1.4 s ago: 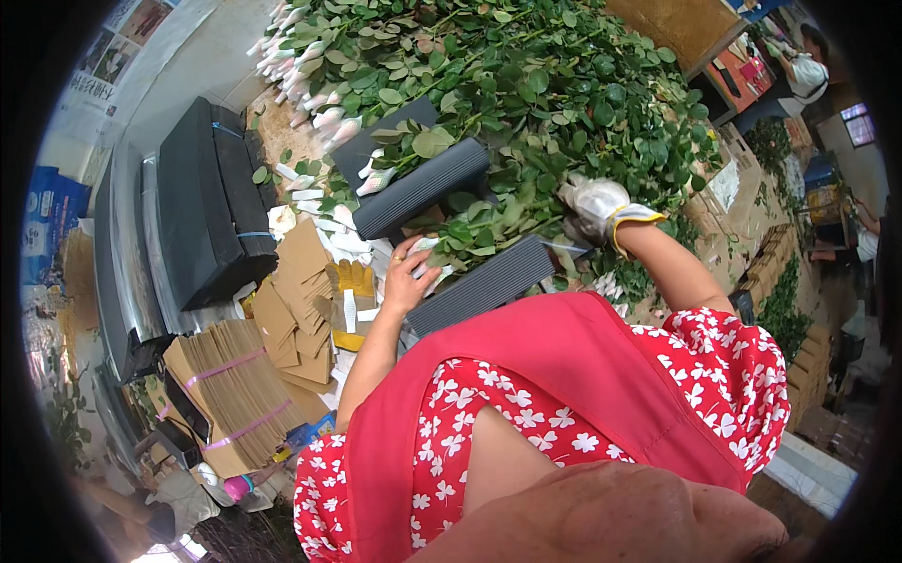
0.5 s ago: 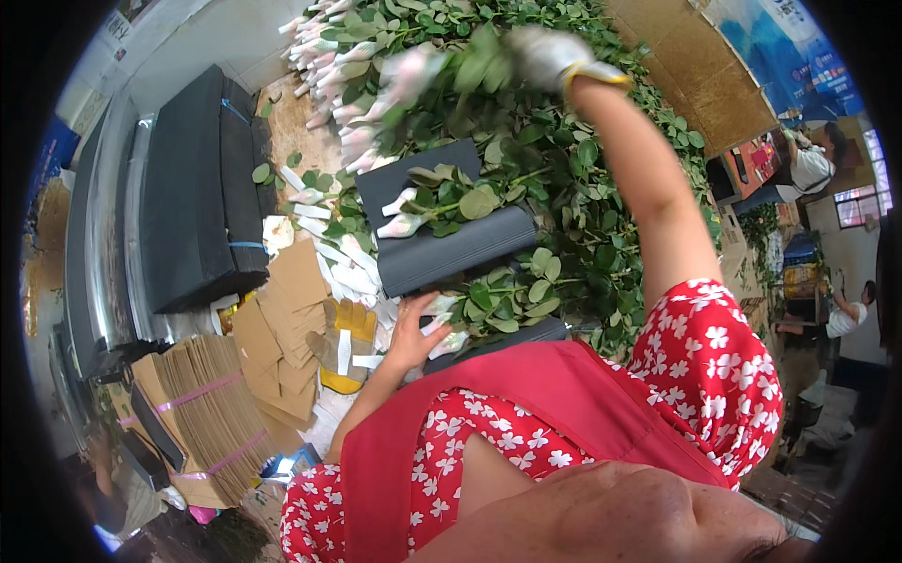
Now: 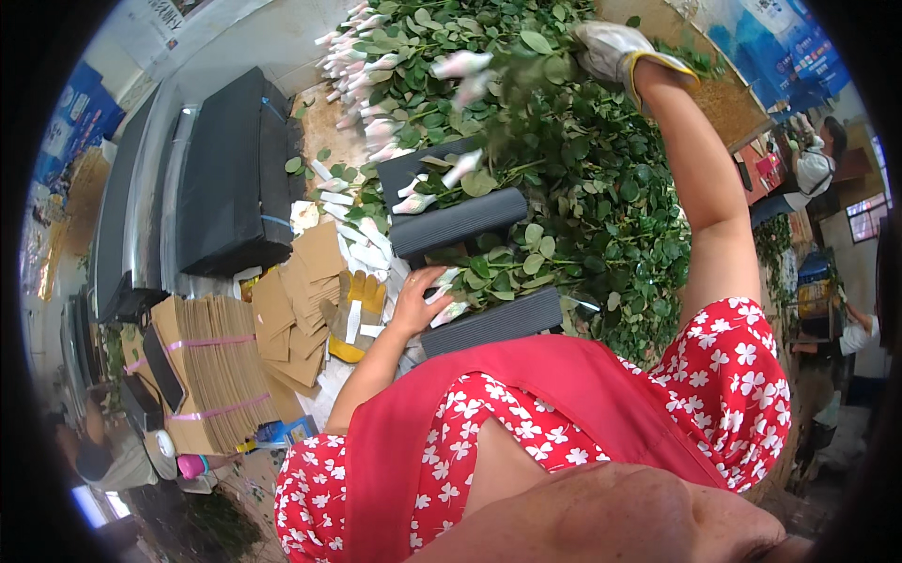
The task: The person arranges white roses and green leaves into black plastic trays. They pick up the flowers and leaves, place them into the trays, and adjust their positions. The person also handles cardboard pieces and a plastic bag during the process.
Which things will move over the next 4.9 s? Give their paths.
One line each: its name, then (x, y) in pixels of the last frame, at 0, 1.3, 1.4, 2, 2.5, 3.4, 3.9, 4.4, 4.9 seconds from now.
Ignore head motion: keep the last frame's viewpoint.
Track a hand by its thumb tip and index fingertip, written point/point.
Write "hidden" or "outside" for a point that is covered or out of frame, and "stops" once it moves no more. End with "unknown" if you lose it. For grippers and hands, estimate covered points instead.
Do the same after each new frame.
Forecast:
small bunch of pale pink roses: hidden hidden hidden hidden (440, 23) (451, 25) (459, 257) (495, 244) (500, 256)
leafy pale pink roses: (500, 277) (501, 281) (501, 280) (505, 279) (500, 281) (496, 282) (476, 292) (478, 283) (474, 284)
rose with white net sleeve: (472, 162) (471, 162) (473, 161) (441, 138) hidden hidden hidden hidden hidden
right hand: (586, 45)/(582, 34) (514, 110)/(510, 103) (517, 118)/(512, 110) (536, 130)/(518, 113) (497, 11)/outside (462, 46)/(449, 22) (479, 264)/(471, 248) (503, 258)/(487, 236) (503, 271)/(482, 250)

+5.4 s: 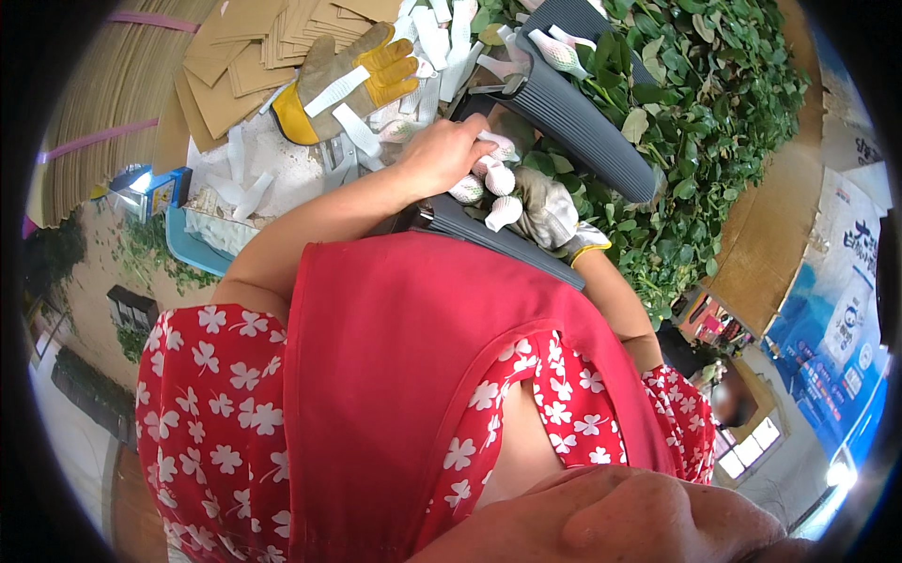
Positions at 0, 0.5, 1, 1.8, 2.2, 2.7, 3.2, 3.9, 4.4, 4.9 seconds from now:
small bunch of pale pink roses: (507, 194) (494, 191) (490, 193) (504, 198) (490, 192) (490, 191) (489, 177) (491, 172) (485, 174) (484, 170)
leafy pale pink roses: (496, 148) (488, 145) (484, 145) (490, 137) (490, 144) (486, 145) (497, 129) (507, 125) (495, 126) (499, 124)
left hand: (484, 142)/(476, 134) (441, 173)/(441, 167) (424, 173)/(420, 166) (474, 216)/(494, 194) (437, 187)/(476, 144) (456, 200)/(477, 169) (472, 183)/(487, 148) (474, 157)/(495, 129) (473, 167)/(493, 140) (443, 152)/(466, 125)
right hand: (497, 205)/(501, 186) (498, 206)/(501, 179) (501, 207)/(499, 179) (500, 197)/(495, 171) (502, 207)/(501, 179) (511, 198)/(506, 171) (529, 158)/(525, 121) (548, 155)/(550, 129) (529, 158)/(522, 132) (555, 188)/(551, 155)

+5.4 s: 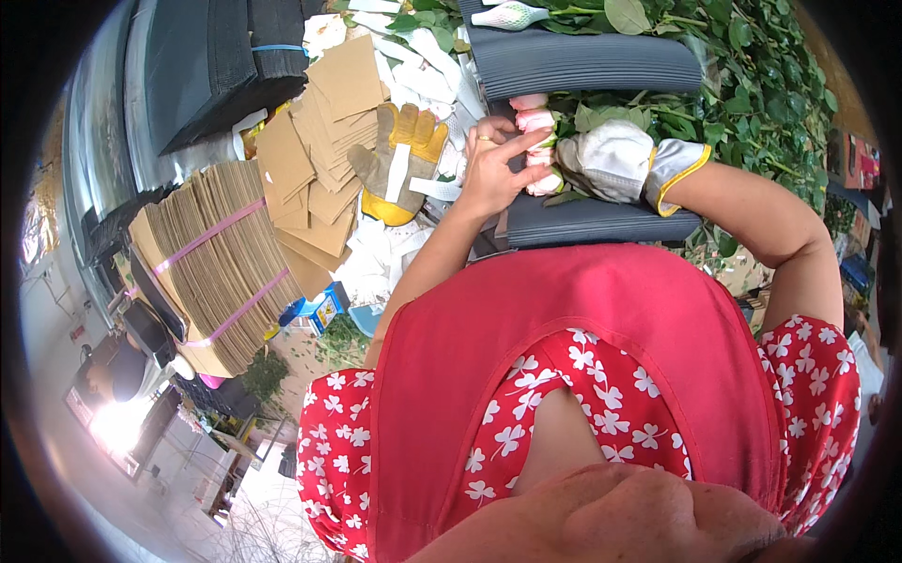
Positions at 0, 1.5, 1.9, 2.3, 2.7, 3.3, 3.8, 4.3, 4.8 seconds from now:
black corrugated wrapping sheet: (599, 222) (601, 156) (599, 180) (560, 186) (565, 188) (585, 148) (615, 197) (607, 214) (607, 214)
brown cardboard piece: hidden hidden hidden hidden hidden (689, 207) (562, 141) (554, 129) (556, 136)
left hand: (546, 177)/(543, 137) (538, 160)/(533, 130) (506, 206)/(523, 177) (525, 207)/(536, 180) (527, 200)/(543, 183) (509, 201)/(529, 184) (507, 222)/(532, 207) (531, 191)/(566, 120) (544, 178)/(550, 172)
right hand: (574, 173)/(572, 162) (640, 134)/(616, 101) (572, 178)/(528, 151) (615, 228)/(589, 189) (357, 111)/(354, 95) (711, 211)/(695, 178) (570, 128)/(578, 133) (597, 175)/(603, 161) (711, 12)/outside

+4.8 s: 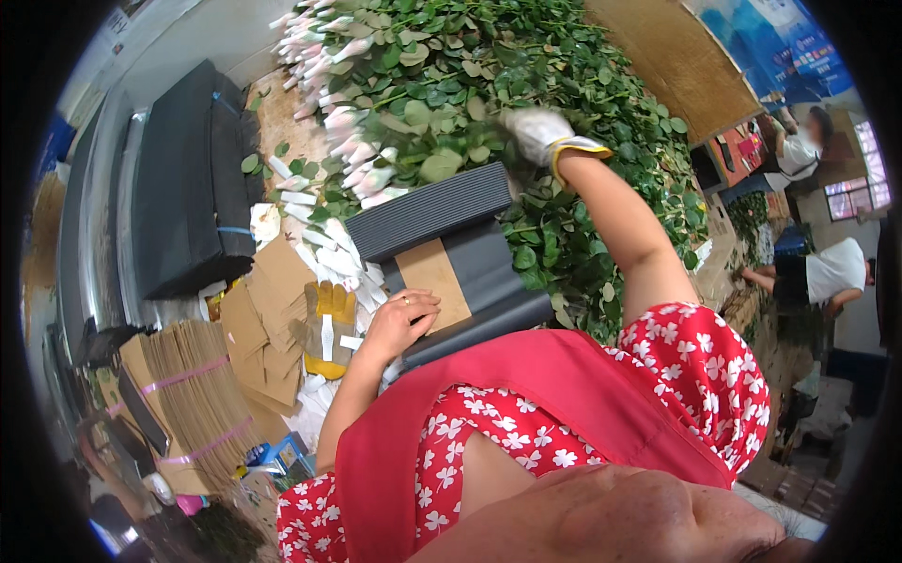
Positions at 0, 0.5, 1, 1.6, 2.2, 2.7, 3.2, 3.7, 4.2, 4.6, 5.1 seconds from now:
brown cardboard piece: (431, 281) (417, 266) stops
leafy rose with white net sleeve: (423, 148) (460, 297) (472, 298) (460, 307) (454, 313) (445, 313) (442, 313) (438, 313) (444, 313) (441, 312) (449, 312)
leafy rose with white net sleeve: hidden hidden (529, 55) (466, 280) (464, 289) (449, 288) (449, 288) (446, 286) (450, 286) (447, 286) (456, 288)
leafy rose with white net sleeve: hidden hidden hidden hidden hidden (429, 106) (382, 79) (412, 104) (394, 95) (394, 95) hidden
leafy rose with white net sleeve: hidden hidden hidden hidden hidden hidden hidden hidden (445, 148) (418, 126) (507, 65)
left hand: (432, 316)/(435, 310) (403, 297)/(421, 282) (433, 329)/(439, 304) (427, 329)/(433, 308) (431, 337)/(435, 315) (424, 331)/(418, 292) (418, 333)/(415, 295) (419, 329)/(414, 291) (420, 331)/(416, 293) (424, 332)/(419, 293) (429, 329)/(425, 290)
right hand: (527, 129)/(507, 116) (578, 223)/(556, 210) (556, 80)/(543, 51) (557, 255)/(542, 242) (503, 148)/(488, 138) (505, 98)/(492, 82) (497, 111)/(485, 93) (499, 130)/(495, 134) (517, 147)/(511, 138) (507, 113)/(505, 107) (536, 6)/outside

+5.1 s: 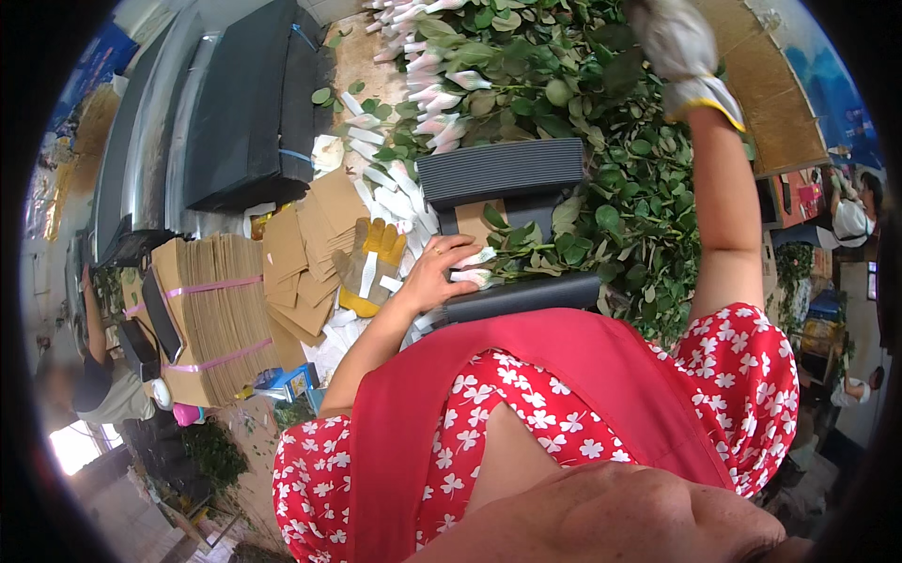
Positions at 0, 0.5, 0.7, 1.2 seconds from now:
leafy rose with white net sleeve: (507, 253) (498, 246) (497, 249) (481, 256)
leafy rose with white net sleeve: (599, 49) (510, 210) (508, 220) (476, 232)
left hand: (472, 289)/(476, 249) (477, 278)/(478, 244) (476, 271)/(480, 243) (462, 268)/(456, 243)
right hand: (635, 1)/outside (626, 222)/(620, 214) (624, 213)/(620, 204) (519, 269)/(490, 235)

